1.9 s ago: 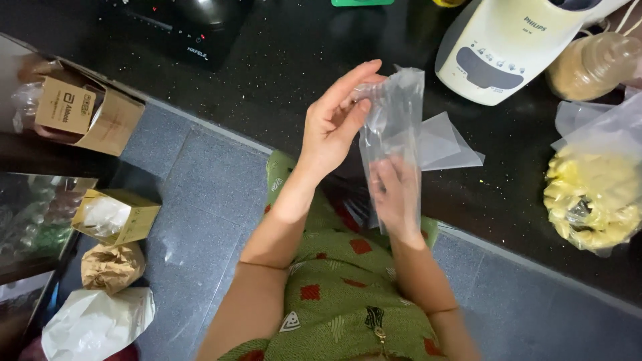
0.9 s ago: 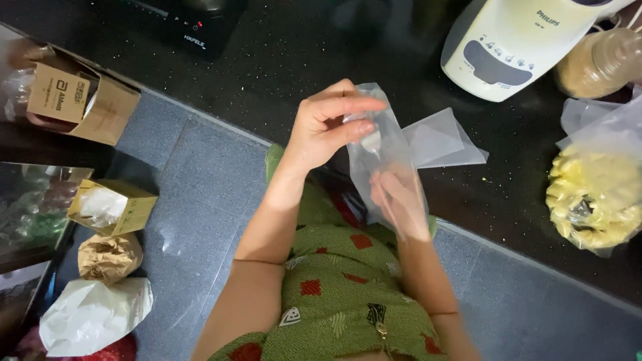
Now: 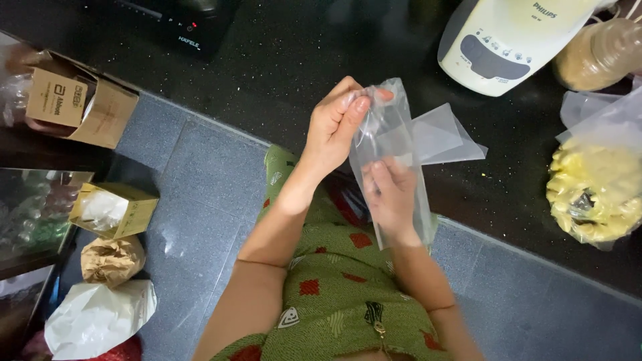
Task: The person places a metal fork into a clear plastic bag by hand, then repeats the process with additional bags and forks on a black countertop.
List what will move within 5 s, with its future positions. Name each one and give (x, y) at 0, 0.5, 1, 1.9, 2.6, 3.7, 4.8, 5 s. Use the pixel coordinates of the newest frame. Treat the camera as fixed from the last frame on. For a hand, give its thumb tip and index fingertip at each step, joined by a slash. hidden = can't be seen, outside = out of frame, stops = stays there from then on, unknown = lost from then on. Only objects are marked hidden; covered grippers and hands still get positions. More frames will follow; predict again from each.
metal fork: (373, 145) (376, 135) (371, 149) (369, 150) (365, 147) (370, 138) (358, 144) (359, 144)
clear plastic bag: (389, 160) (393, 160) (388, 144) (382, 151) (383, 153) (382, 155) (382, 143) (380, 143)
left hand: (364, 100)/(383, 109) (365, 100)/(369, 127) (358, 96)/(381, 77) (370, 111)/(373, 87) (348, 100)/(387, 88) (365, 102)/(385, 92) (359, 98)/(357, 75) (362, 104)/(360, 76)
right hand: (376, 161)/(367, 177) (384, 158)/(379, 172) (378, 166)/(369, 180) (374, 168)/(367, 186) (372, 165)/(360, 174) (370, 161)/(363, 168) stops

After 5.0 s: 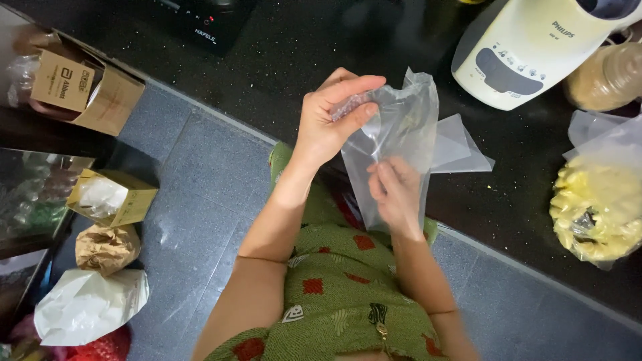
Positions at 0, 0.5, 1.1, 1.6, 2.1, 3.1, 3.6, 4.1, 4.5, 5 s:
metal fork: (376, 148) (377, 149) (384, 153) (383, 139) (436, 160) (518, 134) stops
clear plastic bag: (393, 148) (399, 153) (400, 154) (404, 150) (376, 88) (327, 101) (397, 155) (433, 168) (449, 172) (428, 190)
left hand: (380, 109)/(381, 81) (365, 99)/(385, 97) (376, 112)/(386, 95) (374, 103)/(383, 112) (320, 35)/(326, 7) (277, 118)/(274, 95) (310, 127)/(305, 96) (205, 247)/(202, 243) (304, 157)/(308, 155) (419, 152)/(413, 138)
right hand: (381, 164)/(370, 170) (385, 169)/(372, 179) (386, 168)/(374, 179) (387, 158)/(373, 170) (440, 175)/(433, 177) (388, 114)/(394, 106) (455, 119)/(497, 89) (485, 177)/(487, 181) (494, 212)/(490, 214) (464, 219)/(463, 217)

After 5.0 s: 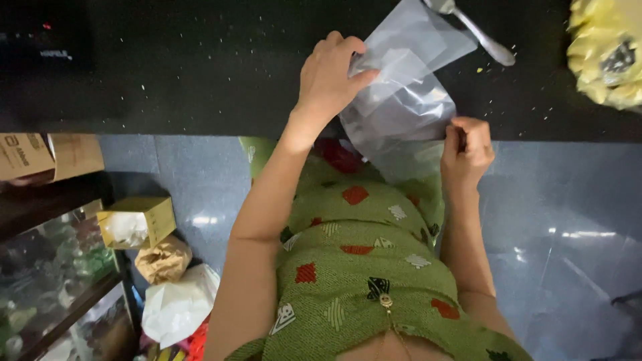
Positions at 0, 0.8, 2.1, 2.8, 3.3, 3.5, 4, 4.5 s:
clear plastic bag: (401, 112) (399, 116) (413, 103) (405, 95) (388, 91) (386, 92) (402, 82) (444, 58)
left hand: (373, 71)/(360, 56) (359, 71)/(365, 78) (396, 62)/(387, 53) (408, 33)/(390, 59) (382, 6)/(372, 21) (360, 56)/(360, 39) (344, 63)/(352, 53) (360, 27)/(368, 28)
right hand: (456, 127)/(453, 126) (456, 122)/(456, 126) (464, 95)/(467, 76) (444, 98)/(448, 77) (441, 97)/(447, 73) (444, 96)/(448, 73) (461, 95)/(459, 93) (510, 77)/(534, 70)

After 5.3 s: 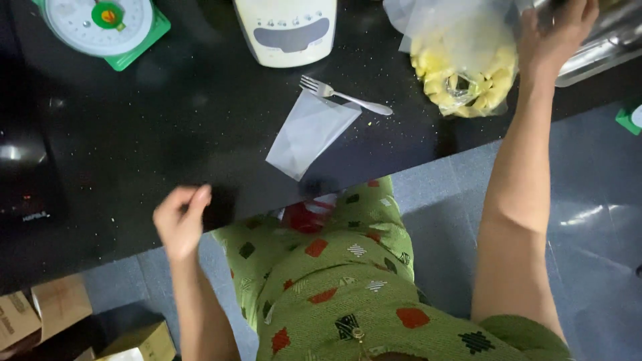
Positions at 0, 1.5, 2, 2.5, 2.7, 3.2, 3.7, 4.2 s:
metal fork: (346, 97) (344, 116) (360, 115) (331, 112) (371, 101) (333, 139) (333, 150) (338, 147)
clear plastic bag: (309, 130) (303, 136) (225, 133) (288, 142) (272, 137) (257, 146) (266, 149) (250, 144)
left hand: (204, 192)/(208, 198) (281, 171)/(280, 172) (211, 159)/(214, 169) (258, 196)/(256, 209) (184, 184)/(191, 190) (299, 175)/(275, 153) (300, 173)/(303, 166) (249, 140)/(252, 140)
right hand: (528, 14)/outside (368, 134)/(369, 126) (370, 138)/(366, 131) (301, 142)/(307, 147) (327, 127)/(333, 132) (298, 158)/(308, 166) (302, 170)/(312, 176) (334, 173)/(335, 151)

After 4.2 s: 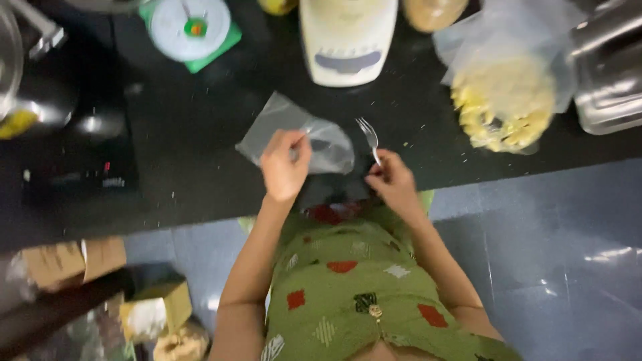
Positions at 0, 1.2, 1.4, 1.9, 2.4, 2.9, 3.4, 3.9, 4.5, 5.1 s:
metal fork: (376, 155) (334, 134) (337, 138) (352, 156) (345, 159) (345, 142) (367, 151) (353, 161) (347, 162) (353, 163)
clear plastic bag: (296, 138) (315, 146) (318, 148) (358, 168) (365, 178) (369, 175) (358, 179) (350, 172) (345, 169) (361, 177)
left hand: (300, 140)/(303, 140) (391, 209)/(393, 209) (386, 219)/(382, 214) (328, 122)/(326, 127) (316, 125)/(333, 134) (323, 123)/(342, 115) (330, 124)/(330, 118) (326, 122)/(307, 82) (307, 117)/(305, 97) (337, 131)/(339, 112)
right hand: (368, 179)/(373, 159) (347, 158)/(334, 141) (352, 162)/(341, 142) (371, 176)/(354, 163) (359, 182)/(347, 167) (359, 167)/(345, 154) (376, 176)/(367, 161) (366, 187)/(360, 170) (365, 192)/(356, 175) (371, 183)/(361, 171)

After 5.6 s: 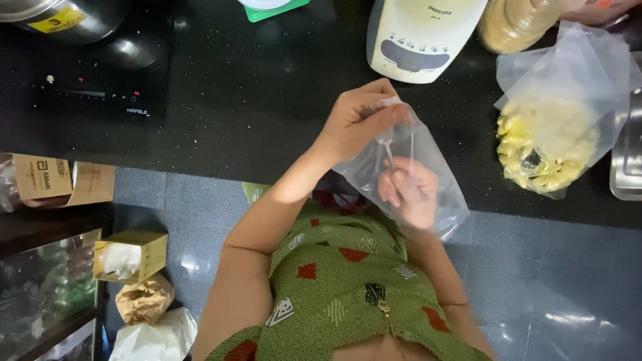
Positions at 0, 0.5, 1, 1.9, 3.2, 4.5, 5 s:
metal fork: (388, 153) (395, 143) (393, 155) (385, 157) (387, 154) (386, 157) (392, 140)
clear plastic bag: (403, 168) (390, 165) (395, 163) (393, 170) (396, 157) (394, 166) (398, 156)
left hand: (405, 113)/(411, 124) (383, 109)/(394, 78) (400, 123)/(408, 103) (403, 121)/(406, 104) (363, 87)/(377, 77) (402, 117)/(404, 112) (395, 110)/(401, 80)
right hand: (399, 175)/(387, 163) (400, 171)/(395, 156) (399, 178)/(390, 167) (394, 175)/(385, 162) (395, 178)/(386, 166) (395, 175)/(384, 164) (399, 157)/(390, 144)

